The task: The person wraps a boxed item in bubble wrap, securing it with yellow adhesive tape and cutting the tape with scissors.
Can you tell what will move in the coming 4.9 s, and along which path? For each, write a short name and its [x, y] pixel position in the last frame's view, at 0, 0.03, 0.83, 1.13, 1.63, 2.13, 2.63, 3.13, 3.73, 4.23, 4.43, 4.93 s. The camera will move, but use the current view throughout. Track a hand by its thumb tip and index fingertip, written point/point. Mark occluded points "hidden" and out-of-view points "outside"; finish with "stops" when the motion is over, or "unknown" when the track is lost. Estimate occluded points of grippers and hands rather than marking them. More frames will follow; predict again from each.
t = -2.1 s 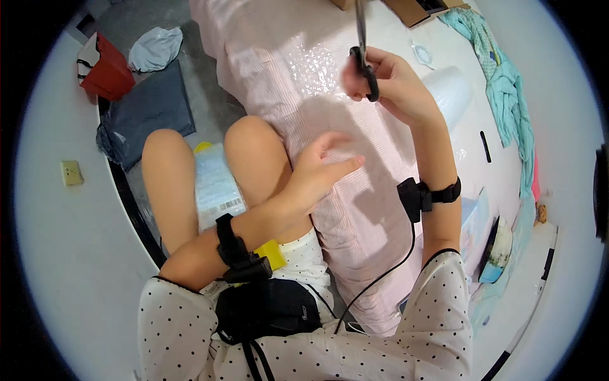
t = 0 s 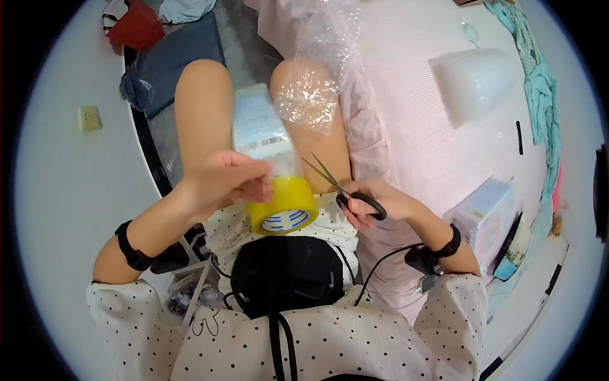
black-handled scissors: [344, 191] [342, 191] [349, 197] [360, 187] [353, 195] [343, 197] [337, 202] [336, 202] [344, 209] [338, 219] [338, 222] [358, 244]
clear tape strip: hidden hidden hidden hidden hidden hidden hidden hidden hidden [285, 244] [297, 250] [287, 261]
left hand: [268, 167]/[268, 182] [266, 167]/[266, 183] [257, 152]/[270, 162] [254, 111]/[278, 131] [268, 170]/[277, 187] [275, 191]/[279, 210] [273, 200]/[276, 221] [274, 203]/[276, 225] [273, 212]/[278, 227] [274, 227]/[280, 242] [277, 243]/[284, 258] [267, 271]/[272, 277]
right hand: [349, 207]/[354, 220] [347, 205]/[352, 218] [364, 210]/[371, 221] [391, 198]/[381, 217] [377, 204]/[377, 226] [358, 203]/[368, 225] [355, 206]/[367, 230] [353, 217]/[367, 228] [369, 195]/[367, 246] [371, 209]/[355, 255] [378, 217]/[357, 255] [383, 261]/[375, 261]

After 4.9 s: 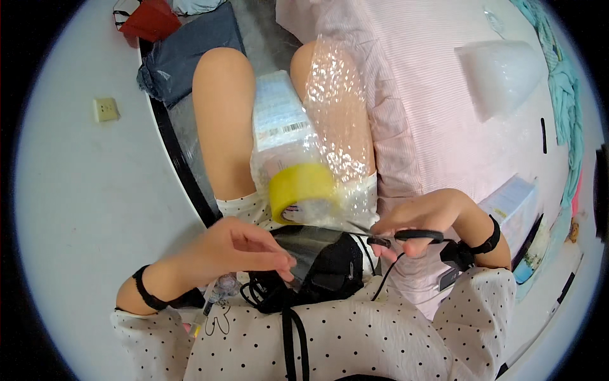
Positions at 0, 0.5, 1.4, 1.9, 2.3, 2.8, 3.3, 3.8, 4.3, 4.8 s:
black-handled scissors: [379, 237] [495, 122] [478, 112] stops
yellow tape roll: [304, 194] [312, 222] [485, 183] [510, 175] stops
wrapped pastel box: [283, 124] [283, 124] [283, 124] [287, 130] [287, 120] [293, 124] [255, 104] [259, 110] [267, 141] [267, 141]
bubble wrap sheet: [338, 124] [325, 147] [168, 93] [37, 135] [85, 157] [108, 154] [104, 179] [88, 166] [225, 25] [287, 36]
clear tape strip: [304, 252] [273, 283] hidden hidden [57, 236] [71, 226] [74, 249] [50, 270] outside [302, 224]
left hand: [283, 263]/[288, 268] [232, 293]/[235, 297] unknown
right hand: [403, 258]/[395, 256] [500, 142]/[501, 140] [485, 161]/[506, 134] [271, 72]/[264, 69] [351, 173]/[331, 143] [260, 85]/[285, 21] [254, 151]/[270, 118] [262, 168]/[277, 147] outside/[149, 102] [289, 20]/[250, 15]

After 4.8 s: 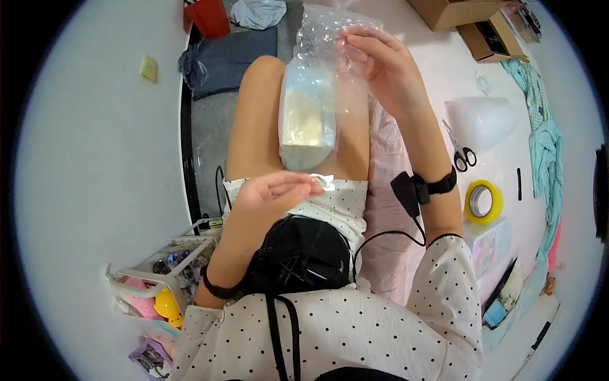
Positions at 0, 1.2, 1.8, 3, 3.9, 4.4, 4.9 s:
bubble wrap sheet: [333, 62] [326, 91] [316, 84] [319, 104] [325, 110] [317, 96] [310, 94]
clear tape strip: [321, 180] [304, 178] [297, 178] [315, 247] [308, 215] [311, 190] [299, 177]
left hand: [307, 188]/[314, 182] [307, 180]/[313, 190] [304, 181]/[309, 193] [310, 232]/[314, 236] [305, 211]/[310, 218] [302, 183]/[306, 191] [298, 174]/[302, 182]
right hand: [362, 41]/[344, 32] [346, 59]/[335, 52] [323, 26]/[316, 24] [314, 57]/[308, 46] [318, 115]/[315, 78] [317, 114]/[313, 85] [312, 120]/[310, 91]

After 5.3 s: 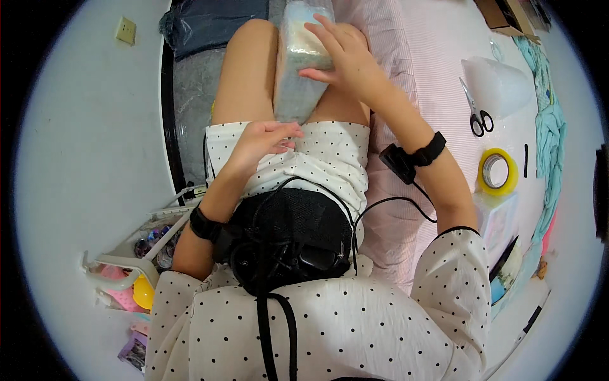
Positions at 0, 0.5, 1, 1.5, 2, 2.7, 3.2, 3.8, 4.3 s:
black-handled scissors: [475, 110] [475, 110] [475, 110] [475, 110] [475, 110] [477, 119] [374, 123] [350, 110] [345, 112]
clear tape strip: [293, 130] [296, 129] [295, 125] [295, 126] [295, 127] [298, 120] [302, 122] [308, 117] [307, 118]
left hand: [292, 123]/[296, 130] [295, 125]/[298, 131] [296, 123]/[299, 127] [293, 124]/[297, 125] [295, 126]/[297, 125] [304, 127]/[304, 125] stops
right hand: [305, 68]/[308, 31] [306, 75]/[302, 47] [305, 83]/[301, 49] [302, 79]/[310, 45] [302, 82]/[305, 45] [483, 136]/[487, 131] [379, 138]/[394, 128] [362, 125]/[378, 113] [354, 124]/[373, 118]

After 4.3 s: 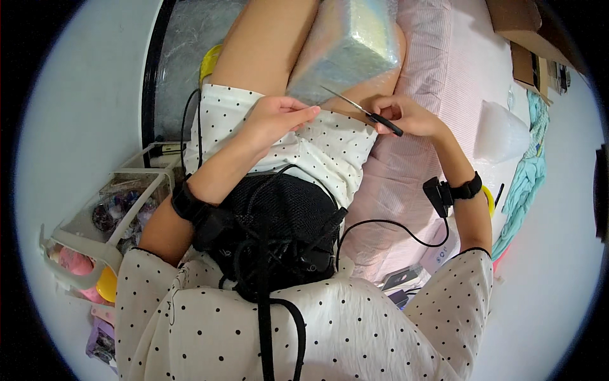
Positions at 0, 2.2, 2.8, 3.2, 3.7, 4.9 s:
black-handled scissors: [367, 112] [356, 106] [419, 155] [399, 158] [469, 140] [464, 131]
clear tape strip: [319, 103] [316, 119] [301, 129] [355, 104] [299, 126] hidden
left hand: [319, 111]/[312, 118] [317, 113]/[312, 118] [292, 147]/[292, 128] [344, 130]/[353, 99] [293, 135]/[298, 121] [321, 77]/[365, 38]
right hand: [370, 127]/[389, 126] [360, 120]/[377, 123] [420, 175]/[438, 171] [400, 182]/[416, 179] [453, 153]/[466, 153] [331, 81]/[321, 88]

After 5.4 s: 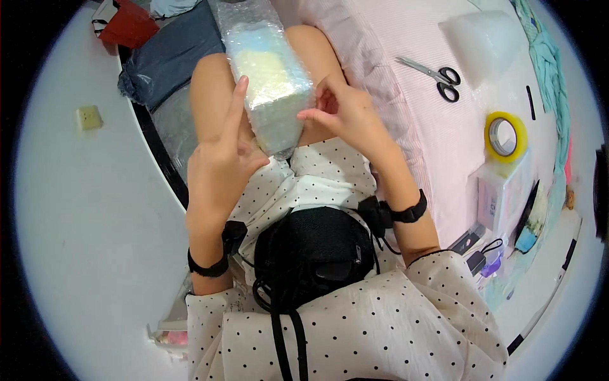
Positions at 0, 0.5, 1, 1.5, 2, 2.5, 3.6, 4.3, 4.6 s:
wrapped pastel box: [270, 88] [269, 86] [253, 93] [276, 135] [275, 132] [278, 129] [283, 127] [279, 119] [270, 123]
bubble wrap sheet: [265, 69] [264, 68] [243, 82] [264, 123] [264, 116] [268, 109] [277, 110] [275, 102] [264, 105]
clear tape strip: hidden hidden hidden [145, 38] [167, 19] [163, 20] [146, 12] [222, 2] outside
left hand: [258, 158]/[248, 87] [251, 182]/[241, 140] [160, 116]/[104, 100] [238, 92]/[144, 60] [256, 98]/[161, 36] [272, 102]/[171, 43] [275, 77]/[169, 18] [281, 95]/[230, 27] [277, 112]/[189, 56]
right hand: [301, 116]/[322, 102] [294, 157]/[296, 149] [242, 58]/[232, 29] [269, 90]/[266, 80] [283, 93]/[278, 87] [269, 86]/[266, 88] [278, 97]/[270, 95] outside outside

